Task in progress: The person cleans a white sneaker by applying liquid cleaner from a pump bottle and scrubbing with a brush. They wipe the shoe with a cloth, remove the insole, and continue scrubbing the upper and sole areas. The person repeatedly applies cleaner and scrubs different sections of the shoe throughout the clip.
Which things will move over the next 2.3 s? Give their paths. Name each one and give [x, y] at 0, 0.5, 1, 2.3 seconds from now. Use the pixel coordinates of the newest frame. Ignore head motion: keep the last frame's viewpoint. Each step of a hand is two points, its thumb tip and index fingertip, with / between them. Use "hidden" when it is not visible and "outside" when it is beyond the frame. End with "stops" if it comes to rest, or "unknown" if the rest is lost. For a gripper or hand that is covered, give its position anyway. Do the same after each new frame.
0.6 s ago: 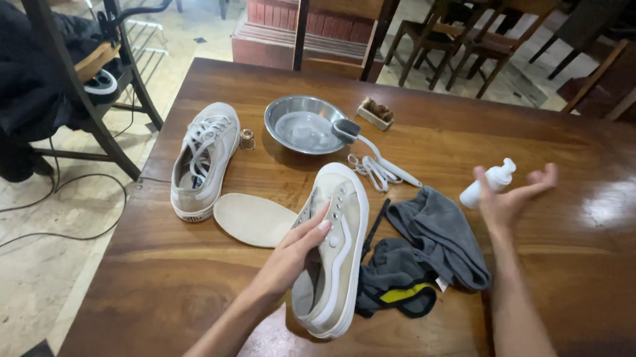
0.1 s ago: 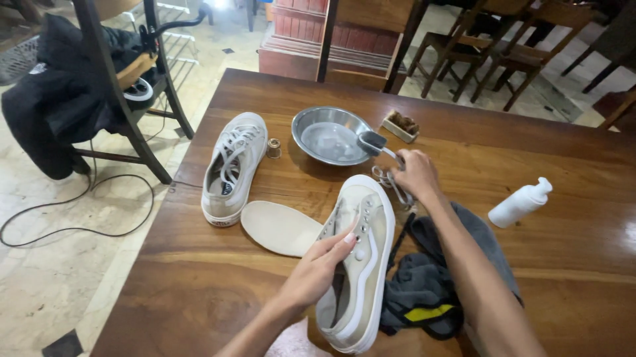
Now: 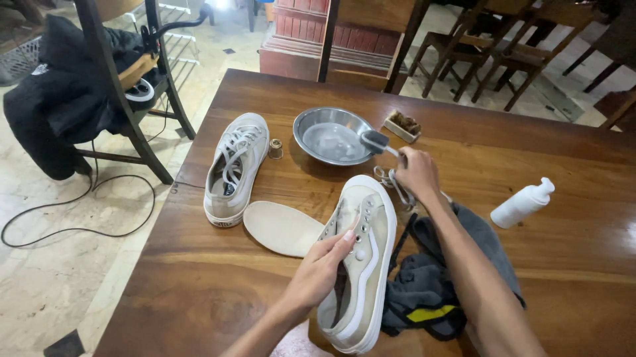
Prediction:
white long-handled scrub brush: [399, 156] [415, 226] [410, 231] [390, 122]
left hand: [353, 234]/[364, 252] [347, 232]/[364, 239] [346, 231]/[358, 231] [349, 239]/[357, 248]
right hand: [403, 162]/[397, 162] [410, 237]/[396, 229] [386, 244]/[385, 241] [368, 130]/[353, 119]

